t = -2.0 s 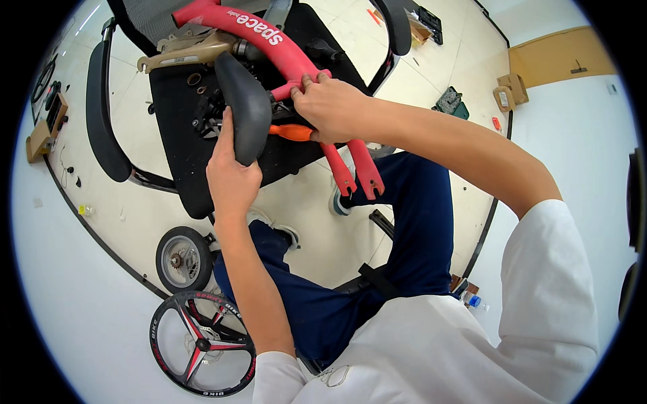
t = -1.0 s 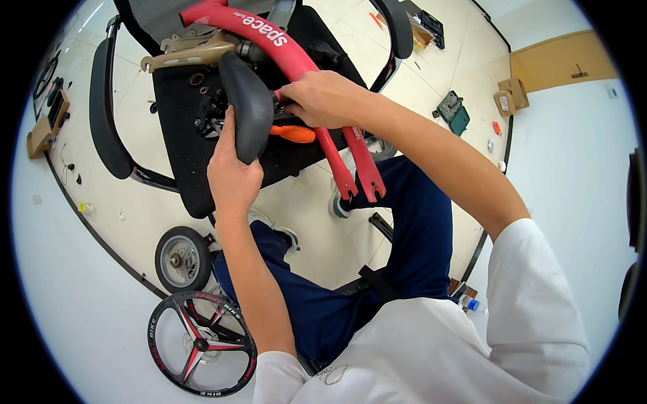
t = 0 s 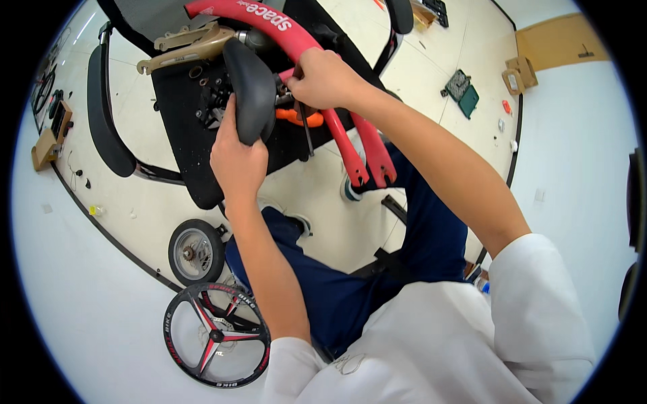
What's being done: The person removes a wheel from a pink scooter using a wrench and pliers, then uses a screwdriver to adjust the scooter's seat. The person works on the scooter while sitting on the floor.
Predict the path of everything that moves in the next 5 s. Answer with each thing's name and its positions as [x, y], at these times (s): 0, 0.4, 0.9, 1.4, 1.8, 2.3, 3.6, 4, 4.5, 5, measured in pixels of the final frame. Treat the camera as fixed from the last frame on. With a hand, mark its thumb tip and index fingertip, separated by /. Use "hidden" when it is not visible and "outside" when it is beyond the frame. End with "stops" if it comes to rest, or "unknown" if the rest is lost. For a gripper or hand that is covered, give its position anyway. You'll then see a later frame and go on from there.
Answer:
black hex key: [306, 129] [317, 127] [287, 118] [285, 113] [284, 113] [289, 111] [313, 114] [300, 110] [309, 121] hidden
left hand: [251, 134]/[236, 95] [261, 129]/[243, 96] [263, 130]/[245, 98] [273, 141]/[265, 136] [274, 133]/[270, 132] [292, 134]/[284, 133] [328, 124]/[324, 118] [311, 130]/[310, 119] [319, 126]/[315, 115] [253, 127]/[240, 93]
right hand: [295, 81]/[301, 89] [303, 81]/[308, 90] [286, 78]/[292, 84] [297, 68]/[303, 75] [291, 79]/[289, 81] [290, 77]/[288, 83] [292, 80]/[294, 88] [287, 81]/[290, 81] [294, 97]/[293, 80] [296, 101]/[293, 82]

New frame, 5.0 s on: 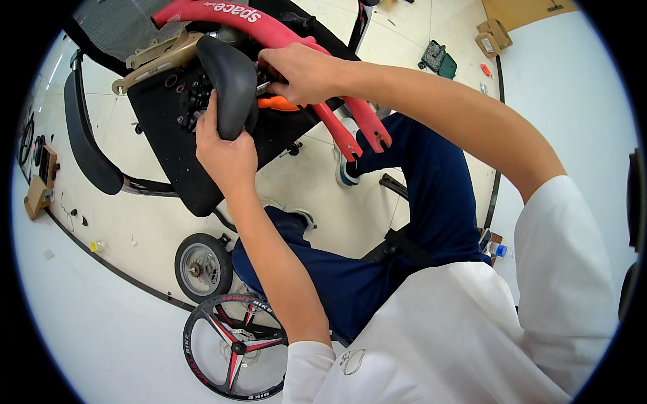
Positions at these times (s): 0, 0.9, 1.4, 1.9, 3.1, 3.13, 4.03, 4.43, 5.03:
pink bike frame with black saddle: [277, 35] [278, 40] [279, 42] [283, 37] [290, 40] [295, 40] [306, 45] [309, 40] [303, 37]
left hand: [235, 122]/[216, 90] [238, 118]/[215, 90] [239, 116]/[216, 90] [275, 117]/[243, 82] [257, 117]/[236, 87] [258, 118]/[238, 87] [264, 136]/[240, 106] [272, 133]/[247, 104] [275, 127]/[253, 97]
right hand: [274, 88]/[268, 71] [279, 65]/[282, 90] [270, 71]/[274, 95] [286, 62]/[288, 81] [303, 107]/[312, 106] [294, 103]/[306, 103] [293, 77]/[290, 91] [302, 77]/[305, 84] [301, 79]/[310, 80]

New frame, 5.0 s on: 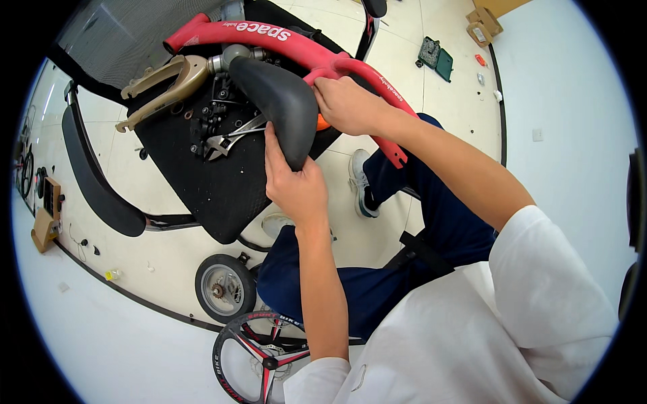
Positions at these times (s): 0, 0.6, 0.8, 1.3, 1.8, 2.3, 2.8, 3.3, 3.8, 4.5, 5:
black hex key: hidden hidden hidden [358, 135] [342, 144] hidden hidden hidden hidden hidden hidden
left hand: [295, 150]/[271, 122] [294, 146]/[272, 120] [294, 144]/[271, 118] stops
right hand: [314, 98]/[322, 98] [316, 104]/[325, 95] [312, 102]/[321, 90] [321, 85]/[324, 95] [310, 91]/[307, 107] [311, 84]/[312, 98] [306, 97]/[311, 96] [309, 87]/[304, 102] [308, 85]/[322, 105] [306, 98]/[316, 99] [308, 91]/[318, 105]

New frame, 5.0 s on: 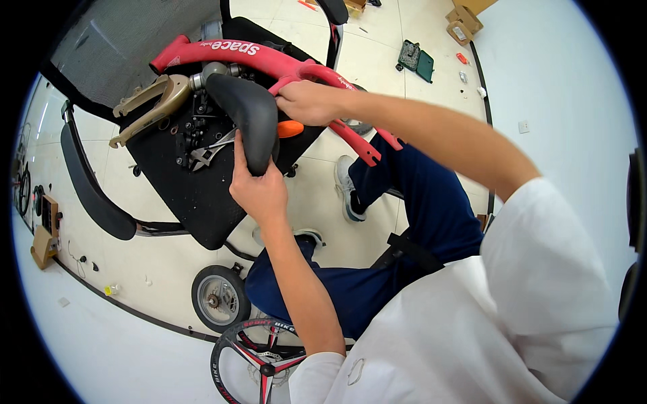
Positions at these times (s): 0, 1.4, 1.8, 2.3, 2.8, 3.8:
pink bike frame with black saddle: [283, 67] [289, 86] [294, 87] [270, 51] [261, 59] [258, 49]
left hand: [265, 148]/[241, 131] [296, 120]/[283, 115] [305, 129]/[296, 123] [289, 131]/[259, 108] [266, 151]/[232, 120] [268, 134]/[234, 110]
right hand: [279, 101]/[290, 114] [254, 36]/[262, 58] [261, 59]/[280, 68] [297, 86]/[298, 78] [292, 89]/[301, 83] [282, 68]/[280, 71]

